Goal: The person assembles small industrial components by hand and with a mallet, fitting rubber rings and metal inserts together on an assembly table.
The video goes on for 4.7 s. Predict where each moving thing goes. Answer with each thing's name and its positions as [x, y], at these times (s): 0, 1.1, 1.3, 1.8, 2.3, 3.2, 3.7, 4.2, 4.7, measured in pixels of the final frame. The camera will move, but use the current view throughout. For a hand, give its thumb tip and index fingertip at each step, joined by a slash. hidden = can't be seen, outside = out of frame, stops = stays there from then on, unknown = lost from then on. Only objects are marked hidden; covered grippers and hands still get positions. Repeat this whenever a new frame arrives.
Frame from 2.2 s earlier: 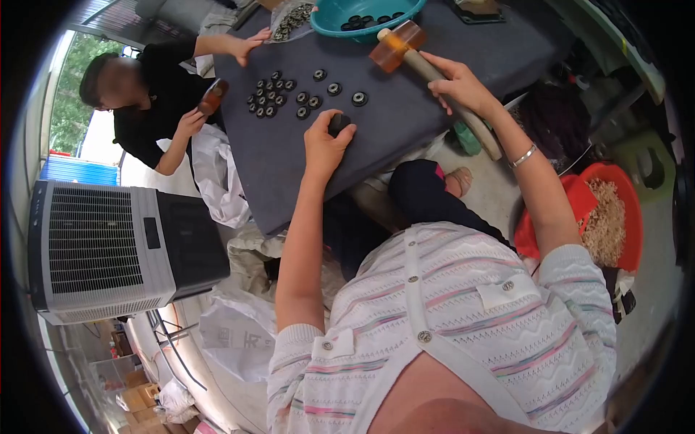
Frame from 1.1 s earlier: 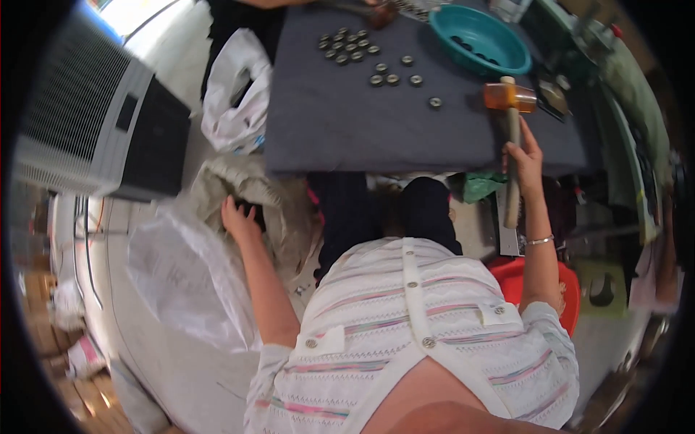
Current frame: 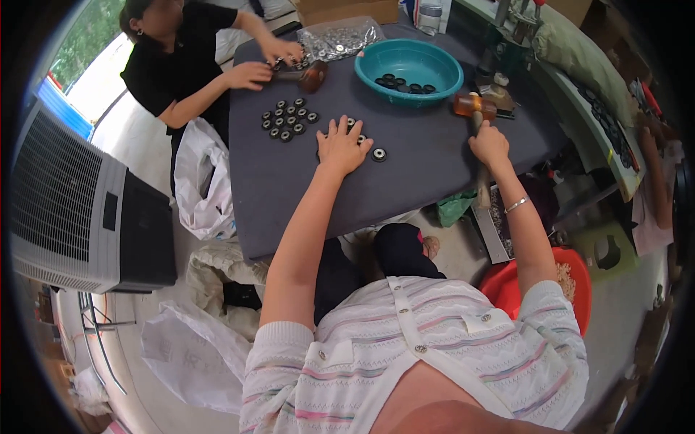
teal plastic basin: [408, 71] [397, 66] [390, 73] [395, 80] [392, 72] [389, 72] [393, 74] [411, 78] [406, 79]
handful of black round caps: hidden hidden hidden hidden [407, 103] [410, 102] [390, 82] [347, 123] [355, 211]
left hand: [371, 141]/[360, 122] [387, 100]/[378, 75] [395, 118]/[382, 86] [401, 115]/[398, 97] [403, 104]/[407, 98] [422, 109]/[416, 104] [388, 63]/[388, 65] [344, 93]/[359, 91] [360, 173]/[372, 172]
right hand: [475, 137]/[486, 130] [433, 98]/[434, 88] [430, 105]/[430, 93] [436, 108]/[436, 97] [433, 104]/[435, 94] [429, 99]/[428, 91] [428, 97]/[426, 91] [449, 83]/[469, 76] [359, 194]/[350, 188]

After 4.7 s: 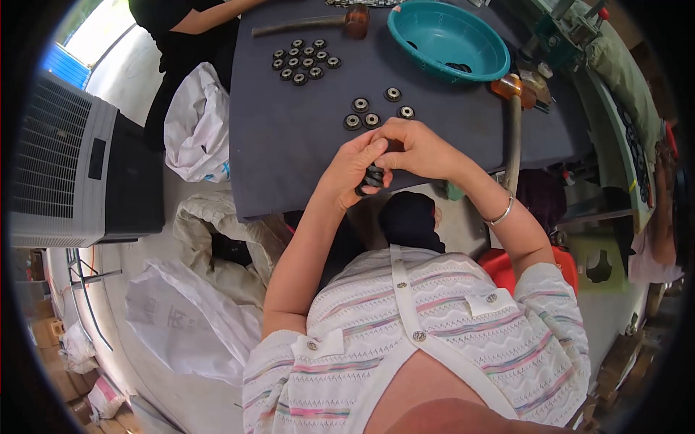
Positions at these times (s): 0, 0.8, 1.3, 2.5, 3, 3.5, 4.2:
handful of black round caps: [370, 178] [349, 160] [323, 147] [332, 141] [328, 144] [331, 143] [334, 146]
black wheel with metal bearing: [392, 94] [392, 94] [392, 94] hidden hidden hidden [342, 110]
black round cap: hidden [407, 95] [395, 90] stops
left hand: [384, 136]/[396, 136] [350, 122]/[366, 112] [318, 110]/[331, 107] [323, 107]/[337, 101] [313, 106]/[333, 106] [318, 104]/[341, 105] [328, 107]/[341, 116]
right hand: [379, 159]/[369, 151] [409, 108]/[403, 92] [399, 97]/[391, 84] [399, 89]/[397, 78] [330, 138]/[321, 127] [377, 100]/[375, 89] [348, 122]/[332, 103]

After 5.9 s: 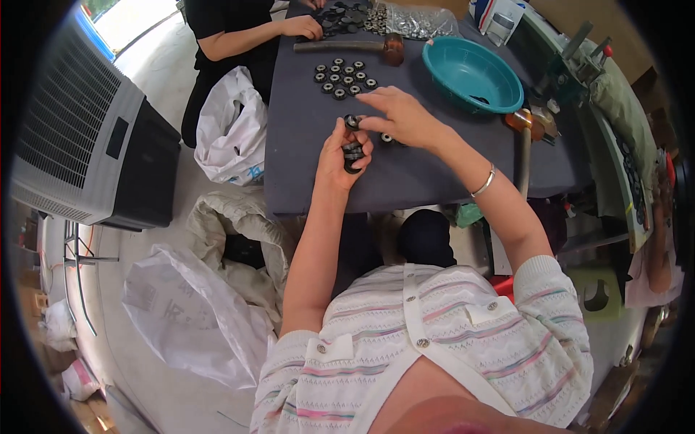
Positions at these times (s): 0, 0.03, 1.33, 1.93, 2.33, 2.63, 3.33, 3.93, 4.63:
orange-headed mallet with pale handle: [525, 149] [525, 149] [534, 149] [380, 140] [378, 137] [388, 119] [421, 127] [522, 147] [523, 152]
handful of black round caps: [353, 156] [352, 157] [302, 173] [309, 173] [310, 172] [309, 170] [307, 171] [315, 168] [352, 178]
left hand: [337, 118]/[362, 120] [337, 118]/[362, 120] [288, 141]/[306, 135] [296, 141]/[313, 134] [296, 139]/[311, 133] [296, 138]/[310, 131] [294, 140]/[309, 135] [298, 140]/[314, 135] [335, 154]/[347, 151]
right hand: [369, 118]/[367, 98] [360, 123]/[355, 101] [525, 159]/[523, 157] [407, 170]/[379, 132] [408, 159]/[383, 125] [414, 158]/[386, 119] [437, 162]/[426, 115] [527, 166]/[528, 146] [364, 214]/[352, 202]

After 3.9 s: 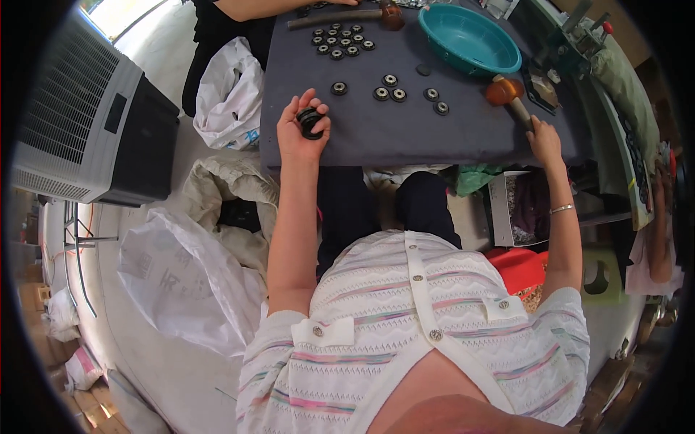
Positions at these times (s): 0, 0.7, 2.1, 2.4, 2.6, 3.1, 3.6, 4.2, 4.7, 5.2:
handful of black round caps: [311, 123] [347, 131] [316, 122] [315, 123] [317, 120] [315, 122] [320, 125] stops
black round cap: hidden hidden hidden hidden hidden hidden [379, 106] [386, 89] [381, 93] [362, 108]
black wheel with metal bearing: [381, 93] [381, 93] [381, 93] [381, 93] [381, 93] [381, 93] [381, 93] [381, 93] [382, 97] [363, 111]
left hand: [293, 96]/[310, 91] [331, 107]/[343, 105] [310, 99]/[319, 94] [309, 98]/[318, 93] [311, 95]/[320, 91] [296, 92]/[318, 89] [302, 90]/[326, 89] [311, 93]/[328, 90] [314, 94]/[329, 91] [304, 91]/[325, 91]
right hand: [527, 131]/[527, 112] [360, 164]/[347, 152] [350, 93]/[338, 80] [345, 93]/[335, 81] [344, 93]/[337, 81] [321, 115]/[312, 108] [389, 111]/[386, 104] [391, 102]/[384, 85] [388, 98]/[381, 86] [366, 119]/[364, 106]

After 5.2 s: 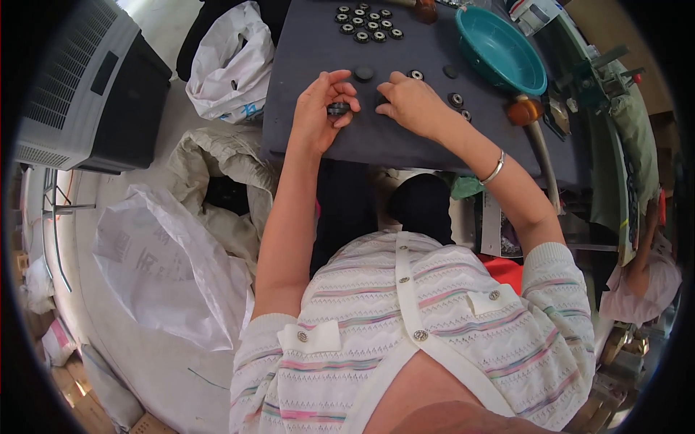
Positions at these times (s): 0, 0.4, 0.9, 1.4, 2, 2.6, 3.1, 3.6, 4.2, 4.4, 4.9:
black round cap: hidden hidden [428, 118] [429, 91] [423, 91] hidden hidden [425, 109] stops
black round cap: hidden hidden hidden hidden hidden hidden [345, 101] [437, 126] [435, 78] [420, 74] [414, 71]
left hand: [323, 72]/[347, 76] [325, 73]/[347, 74] [332, 76]/[350, 75] [335, 78]/[350, 76] [335, 78]/[351, 76] [322, 78]/[337, 73] [327, 74]/[350, 75] [325, 74]/[356, 77] [336, 79]/[357, 78] stops
right hand: [385, 113]/[384, 98] [339, 112]/[336, 104] [431, 129]/[431, 117] [431, 100]/[427, 82] [422, 97]/[419, 83] [407, 115]/[409, 105] [365, 106]/[367, 85] [433, 128]/[432, 119] [432, 88]/[429, 69] [420, 82]/[415, 67] [414, 80]/[413, 67]

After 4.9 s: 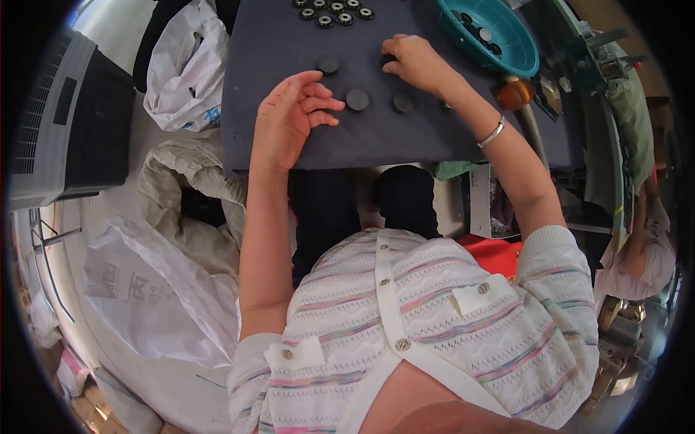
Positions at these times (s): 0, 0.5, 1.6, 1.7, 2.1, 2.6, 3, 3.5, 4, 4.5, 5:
black round cap: hidden [428, 56] [455, 76] [456, 76] [441, 82] [437, 85] [421, 68] stops
black round cap: hidden hidden hidden hidden hidden hidden hidden hidden hidden [484, 49] [469, 96]
black wheel with metal bearing: [436, 87] [436, 87] [436, 87] [436, 87] [436, 87] [437, 89] [419, 71] hidden hidden hidden hidden
right hand: [388, 69]/[387, 54] [424, 64]/[427, 54] [468, 74]/[448, 64] [467, 74]/[447, 64] [440, 90]/[436, 74] [436, 92]/[435, 78] [416, 73]/[424, 65] [473, 27]/[476, 24] [479, 51]/[478, 47] [489, 47]/[478, 37] [474, 104]/[464, 86]

